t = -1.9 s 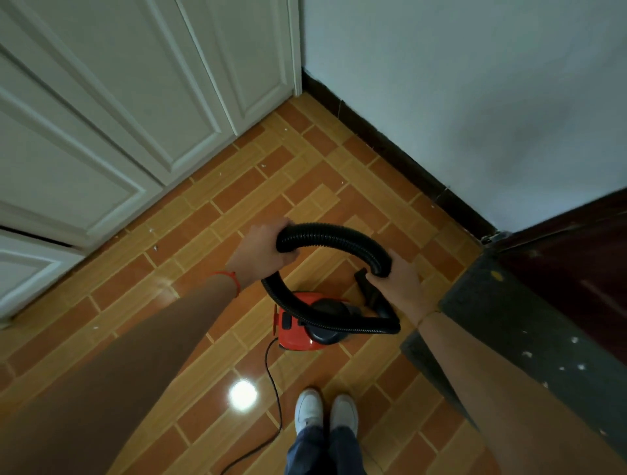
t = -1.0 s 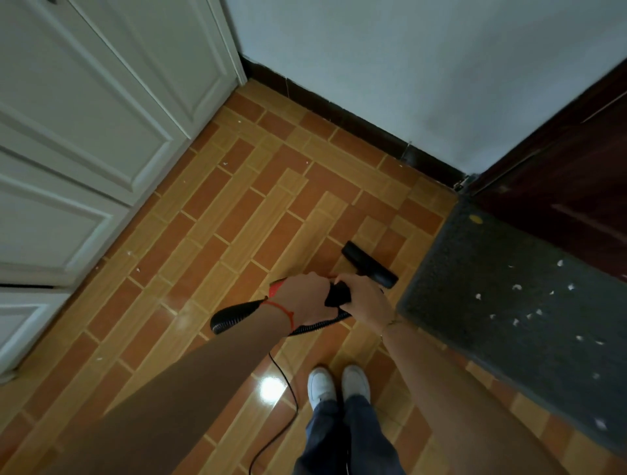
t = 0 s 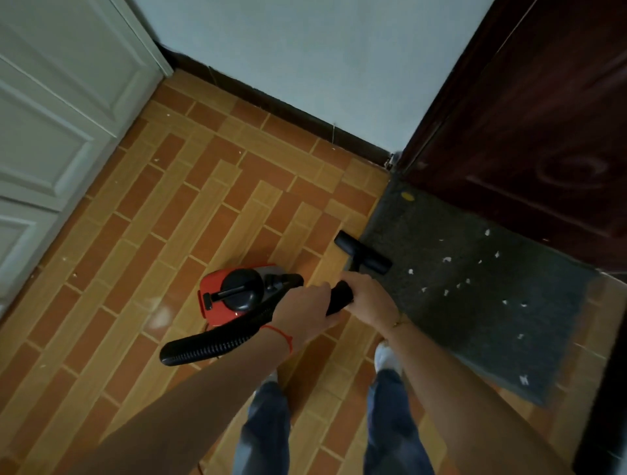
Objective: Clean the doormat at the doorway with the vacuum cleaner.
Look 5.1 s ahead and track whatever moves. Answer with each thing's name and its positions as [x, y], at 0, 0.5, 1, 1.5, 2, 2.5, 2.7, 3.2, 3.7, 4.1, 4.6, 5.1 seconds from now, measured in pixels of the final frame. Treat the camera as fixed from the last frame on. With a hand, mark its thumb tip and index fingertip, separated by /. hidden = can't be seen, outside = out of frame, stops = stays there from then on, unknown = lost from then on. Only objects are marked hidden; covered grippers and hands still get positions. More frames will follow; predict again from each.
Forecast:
black vacuum cleaner hose with floor nozzle: [340, 296] [403, 288] [440, 253] [435, 309] [412, 405] [445, 356] [471, 316] [512, 261] [495, 313] [470, 391] [452, 425] [492, 338]
left hand: [337, 307]/[324, 301] [406, 296]/[391, 291] [441, 261]/[430, 262] [440, 331]/[438, 345] [422, 436]/[402, 434] [453, 377]/[438, 374] [480, 333]/[466, 336] [524, 274]/[504, 271] [507, 330]/[495, 332] [481, 418]/[467, 417] [461, 454]/[445, 447] [499, 356]/[486, 354]
right hand: [340, 295]/[346, 298] [398, 285]/[408, 287] [439, 260]/[427, 243] [436, 303]/[425, 293] [418, 388]/[408, 380] [450, 340]/[438, 333] [473, 305]/[463, 299] [509, 257]/[504, 253] [491, 305]/[483, 299] [468, 376]/[460, 370] [455, 404]/[445, 400] [492, 326]/[483, 321]

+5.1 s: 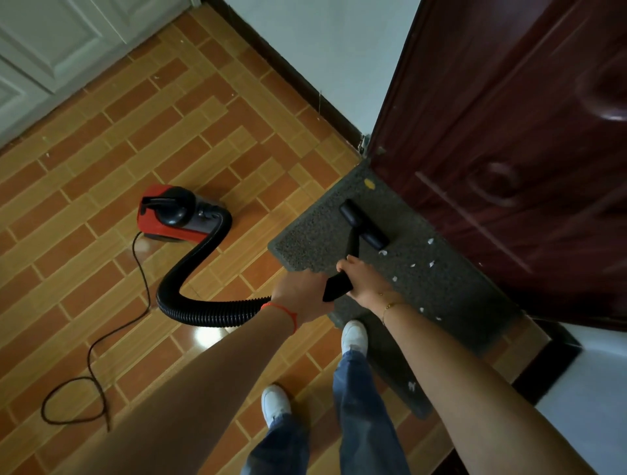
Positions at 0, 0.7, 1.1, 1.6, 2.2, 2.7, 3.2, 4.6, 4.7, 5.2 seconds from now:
black vacuum cleaner hose with floor nozzle: [337, 286] [378, 234] [341, 248] [255, 311] [215, 333] [267, 291] [348, 241] [226, 328] [215, 336] [234, 329]
left hand: [328, 295]/[319, 292] [377, 238]/[365, 232] [337, 254]/[327, 250] [242, 325]/[235, 315] [196, 347]/[192, 336] [254, 302]/[248, 291] [344, 245]/[332, 240] [207, 344]/[201, 336] [193, 353]/[186, 345] [216, 344]/[210, 334]
right hand: [348, 281]/[343, 275] [390, 232]/[381, 226] [352, 243]/[345, 240] [272, 303]/[265, 301] [234, 322]/[227, 320] [283, 280]/[277, 278] [355, 235]/[350, 236] [244, 315]/[236, 313] [233, 323]/[225, 321] [252, 316]/[245, 314]

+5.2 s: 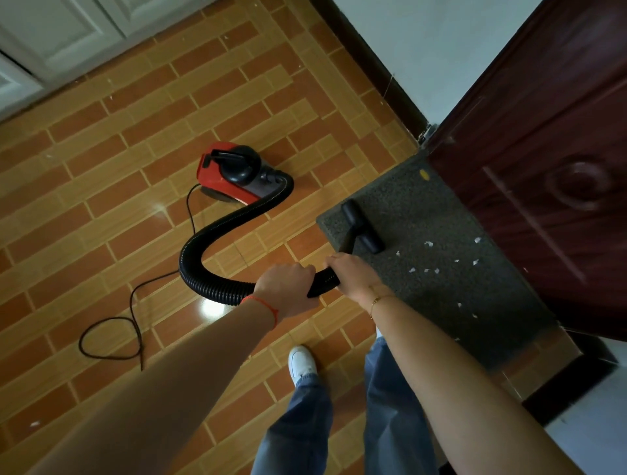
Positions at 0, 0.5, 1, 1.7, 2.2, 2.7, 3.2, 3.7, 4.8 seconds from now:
black vacuum cleaner hose with floor nozzle: [324, 280] [411, 223] [457, 190] [414, 248] [350, 312] [368, 322] [447, 288] [504, 255] [400, 341]
left hand: [315, 288]/[306, 279] [408, 225]/[397, 222] [459, 190]/[445, 188] [415, 252]/[403, 249] [347, 324]/[336, 311] [365, 333]/[355, 319] [448, 295]/[436, 287] [512, 256]/[496, 250] [401, 354]/[389, 339]
right hand: [337, 273]/[329, 270] [417, 219]/[410, 218] [460, 188]/[453, 187] [417, 247]/[411, 246] [361, 302]/[358, 304] [379, 312]/[372, 313] [455, 280]/[447, 279] [509, 250]/[499, 249] [406, 328]/[404, 334]

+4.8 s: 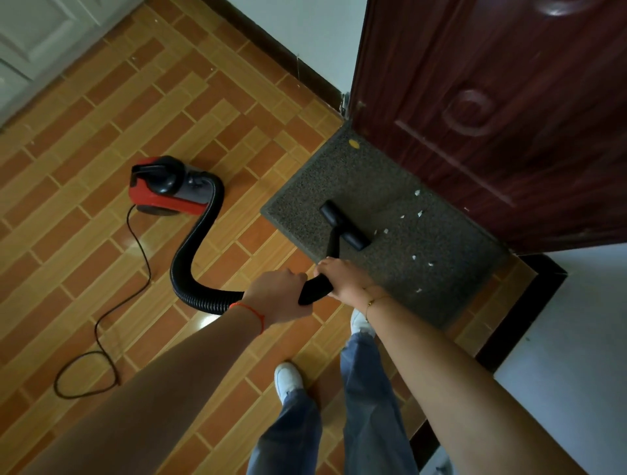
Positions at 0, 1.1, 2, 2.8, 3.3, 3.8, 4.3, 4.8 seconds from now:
black vacuum cleaner hose with floor nozzle: [315, 289] [344, 269] [406, 194] [350, 240] [287, 288] [281, 286] [345, 230] [383, 187]
left hand: [310, 298]/[300, 288] [338, 277]/[327, 269] [407, 194]/[397, 194] [348, 243]/[335, 240] [279, 296]/[270, 284] [274, 294]/[266, 282] [340, 233]/[329, 232] [383, 188]/[371, 187]
right hand: [325, 277]/[324, 283] [356, 258]/[346, 260] [411, 186]/[404, 189] [360, 228]/[350, 229] [302, 274]/[290, 272] [299, 272]/[286, 270] [355, 222]/[347, 223] [390, 179]/[382, 182]

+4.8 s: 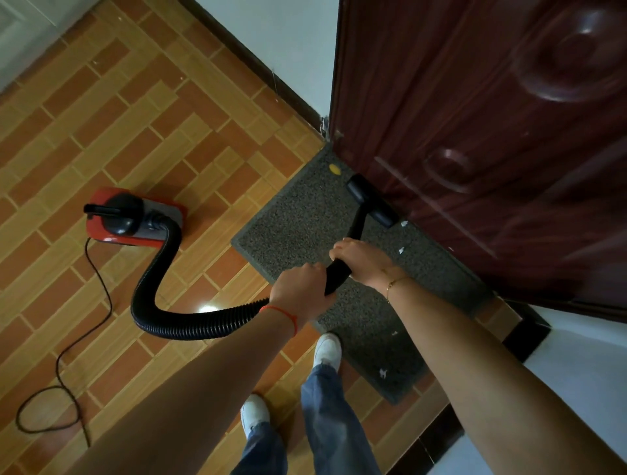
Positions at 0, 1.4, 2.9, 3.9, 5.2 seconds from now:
black vacuum cleaner hose with floor nozzle: [336, 274] [180, 399] [292, 241] [202, 308] [188, 329]
left hand: [331, 283]/[319, 278] [161, 423]/[155, 406] [282, 248]/[272, 248] [187, 322]/[177, 320] [169, 346]/[162, 336]
right hand: [346, 260]/[338, 261] [202, 376]/[190, 379] [307, 233]/[294, 234] [221, 292]/[209, 294] [211, 314]/[199, 315]

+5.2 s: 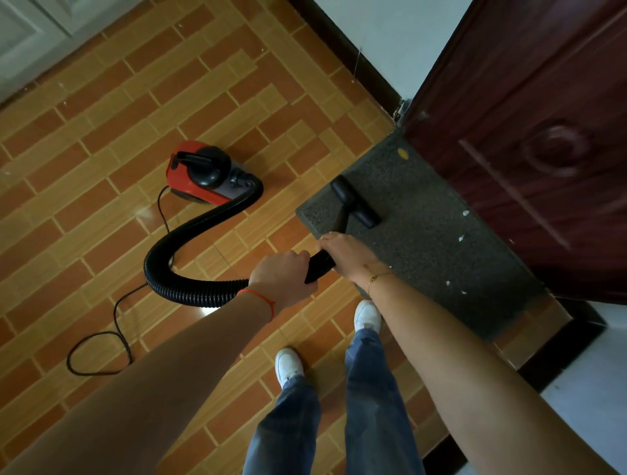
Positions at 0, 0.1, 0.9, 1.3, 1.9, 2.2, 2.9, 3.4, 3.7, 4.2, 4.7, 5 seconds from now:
black vacuum cleaner hose with floor nozzle: [319, 264] [335, 249] [427, 175] [433, 198] [387, 297] [363, 335] [383, 346] [460, 300] [493, 274] [508, 265] [475, 292] [437, 320]
left hand: [313, 273]/[302, 265] [330, 256]/[318, 250] [424, 178]/[415, 179] [433, 202]/[423, 201] [384, 309]/[373, 299] [360, 351]/[349, 335] [380, 362]/[369, 347] [464, 310]/[448, 303] [502, 282]/[484, 274] [519, 274]/[501, 264] [486, 300]/[468, 294] [441, 331]/[427, 323]
right hand: [333, 256]/[323, 255] [348, 241]/[338, 240] [431, 171]/[428, 174] [438, 194]/[432, 198] [395, 289]/[390, 291] [372, 325]/[369, 329] [395, 336]/[385, 332] [469, 289]/[458, 288] [501, 263]/[487, 262] [515, 257]/[502, 255] [483, 281]/[470, 280] [448, 308]/[438, 309]

